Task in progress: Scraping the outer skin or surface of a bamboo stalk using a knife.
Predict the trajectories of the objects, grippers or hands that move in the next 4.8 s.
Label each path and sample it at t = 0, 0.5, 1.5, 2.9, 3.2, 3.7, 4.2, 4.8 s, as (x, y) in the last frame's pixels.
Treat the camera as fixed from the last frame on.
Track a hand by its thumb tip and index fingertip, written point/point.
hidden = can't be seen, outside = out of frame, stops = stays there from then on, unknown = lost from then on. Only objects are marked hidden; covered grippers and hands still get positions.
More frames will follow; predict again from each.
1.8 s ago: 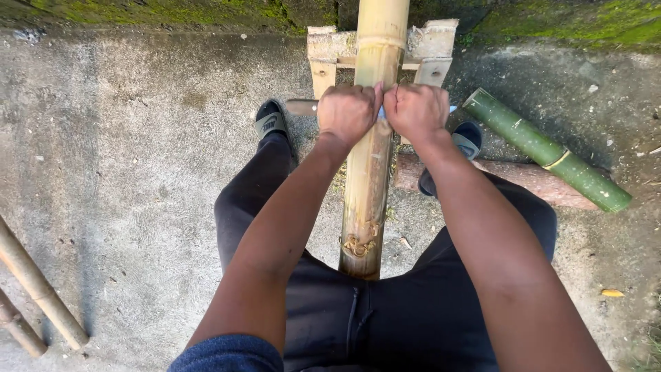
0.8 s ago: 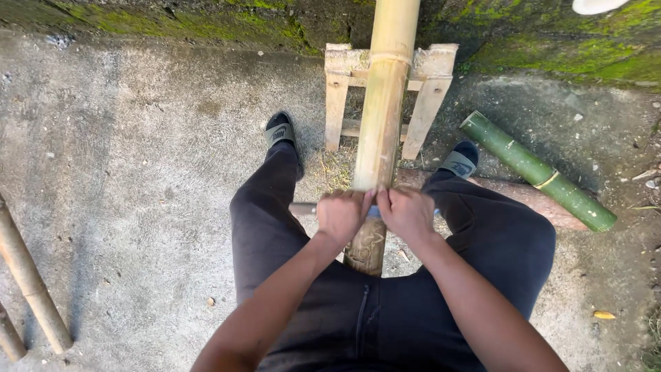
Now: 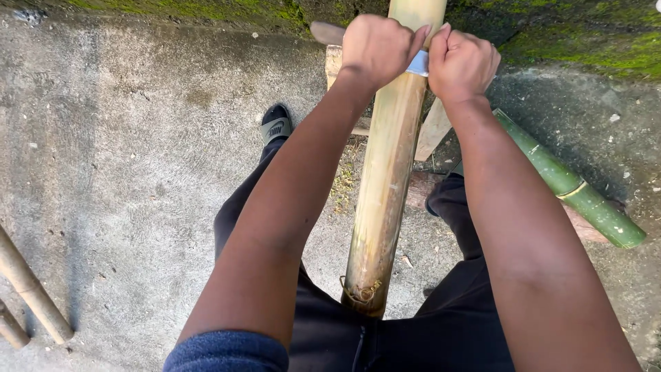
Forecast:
wooden-handled knife: (411, 60) (412, 64) (405, 99) (388, 195) (409, 85) (406, 91) (397, 156) (407, 81)
left hand: (428, 30)/(396, 54) (422, 35)/(397, 59) (410, 72)/(385, 98) (391, 175)/(371, 189) (416, 58)/(391, 79) (414, 64)/(386, 88) (401, 134)/(377, 154) (415, 52)/(389, 76)
right hand: (444, 28)/(443, 51) (442, 32)/(442, 56) (431, 68)/(431, 87) (409, 174)/(415, 192) (435, 59)/(441, 77) (433, 63)/(436, 81) (416, 136)/(423, 146) (433, 55)/(436, 74)

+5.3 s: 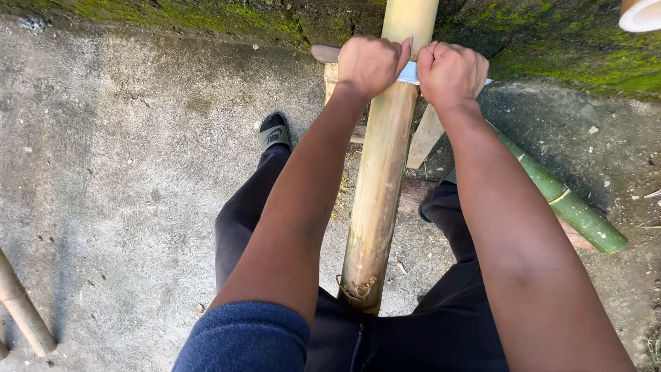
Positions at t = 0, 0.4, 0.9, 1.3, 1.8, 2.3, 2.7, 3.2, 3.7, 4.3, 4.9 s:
wooden-handled knife: (405, 71) (405, 90) (403, 95) (402, 108) (400, 129) (380, 222) (392, 142) (396, 136) (393, 147) (399, 134) (403, 92)
left hand: (411, 44)/(388, 66) (408, 64)/(385, 85) (403, 70)/(383, 91) (402, 83)/(382, 105) (400, 102)/(381, 124) (377, 203)/(362, 216) (394, 121)/(376, 137) (395, 115)/(376, 134) (396, 125)/(376, 142) (399, 111)/(378, 129) (404, 67)/(383, 89)
right hand: (433, 45)/(434, 58) (426, 63)/(431, 77) (423, 67)/(429, 83) (423, 81)/(428, 97) (419, 104)/(424, 118) (395, 202)/(404, 215) (411, 120)/(418, 136) (413, 113)/(422, 127) (413, 124)/(419, 139) (418, 109)/(427, 124) (423, 64)/(431, 81)

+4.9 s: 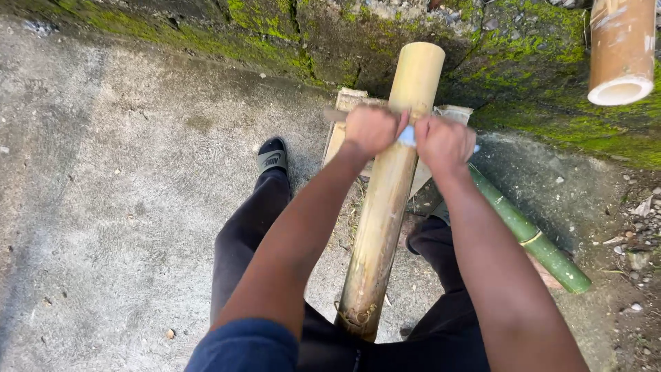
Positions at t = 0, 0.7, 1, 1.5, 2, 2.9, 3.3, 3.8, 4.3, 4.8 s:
wooden-handled knife: (405, 135) (379, 232) (406, 127) (388, 209) (400, 117) (397, 126) (379, 211) (402, 138) (385, 232) (506, 147)
left hand: (408, 114)/(387, 130) (378, 215)/(360, 229) (409, 107)/(390, 123) (390, 193)/(371, 206) (400, 96)/(384, 115) (396, 105)/(384, 123) (377, 194)/(360, 208) (402, 120)/(383, 139) (387, 215)/(367, 232) (413, 195)/(394, 154)
right hand: (424, 114)/(429, 128) (396, 212)/(403, 226) (425, 106)/(432, 122) (405, 192)/(411, 208) (414, 97)/(423, 109) (409, 104)/(419, 117) (391, 192)/(401, 204) (418, 119)/(424, 132) (399, 216)/(408, 230) (488, 178)/(479, 201)

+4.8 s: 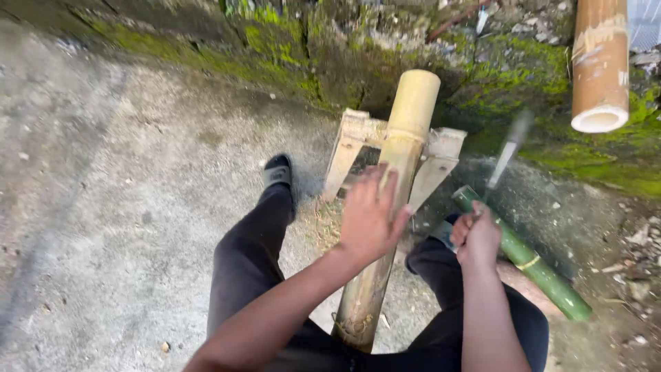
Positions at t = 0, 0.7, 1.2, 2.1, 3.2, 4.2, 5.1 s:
wooden-handled knife: (500, 169) (499, 166) (480, 170) (461, 166) (462, 167) (447, 165) (448, 168)
left hand: (409, 208)/(392, 169) (398, 157)/(374, 158) (383, 160)/(377, 163) (351, 214)/(363, 224) (357, 242)/(359, 232) (409, 192)/(406, 152) (399, 155)/(373, 161)
right hand: (482, 198)/(473, 220) (471, 181)/(475, 204) (457, 183)/(461, 207) (461, 179)/(449, 198) (463, 181)/(452, 202) (446, 182)/(444, 196) (446, 183)/(446, 196)

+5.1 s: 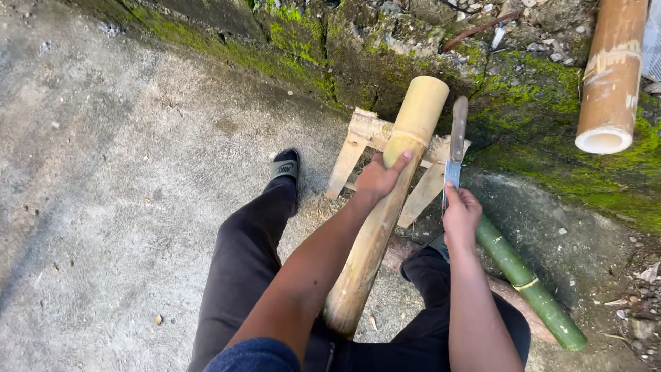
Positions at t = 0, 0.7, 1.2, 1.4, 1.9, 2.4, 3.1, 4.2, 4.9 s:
wooden-handled knife: (453, 168) (408, 140) (406, 141) (409, 139) (413, 141) (407, 146) (419, 150) (409, 150) (390, 230)
pale scraped bamboo stalk: (385, 207) (384, 206) (384, 207) (384, 205) (386, 209) (389, 207) (393, 209) (394, 209) (399, 213)
left hand: (405, 151)/(380, 157) (385, 263)/(347, 236) (386, 264)/(351, 237) (386, 264)/(351, 238) (387, 264)/(355, 240) (389, 265)/(357, 240) (391, 267)/(361, 240) (383, 290)/(359, 268) (389, 290)/(360, 265)
right hand: (450, 183)/(449, 196) (414, 150)/(429, 152) (415, 149)/(429, 150) (418, 147)/(432, 147) (422, 149)/(437, 152) (417, 154)/(434, 153) (428, 158)/(444, 163) (417, 170)/(429, 166) (408, 220)/(420, 215)

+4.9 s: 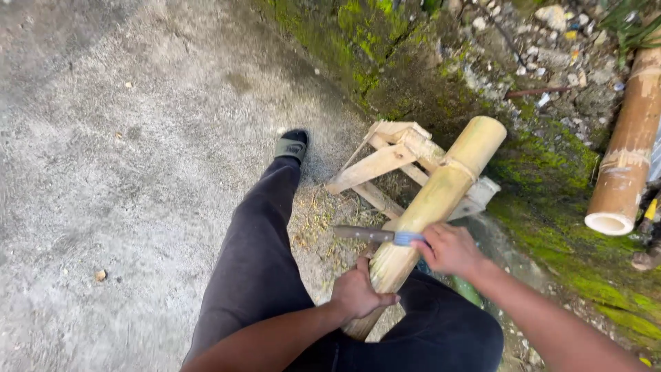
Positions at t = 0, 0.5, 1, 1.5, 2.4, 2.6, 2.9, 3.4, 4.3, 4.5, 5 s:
wooden-handled knife: (401, 238) (403, 231) (413, 210) (422, 196) (400, 218) (446, 156) (420, 192) (437, 168) (434, 177) (436, 166) (432, 171)
right hand: (423, 233)/(434, 231) (416, 236)/(430, 237) (428, 218)/(441, 217) (437, 202)/(447, 197) (416, 221)/(427, 219) (453, 161)/(471, 162) (425, 195)/(440, 188) (441, 180)/(459, 183) (442, 180)/(460, 175) (435, 178)/(457, 180) (435, 184)/(451, 182)

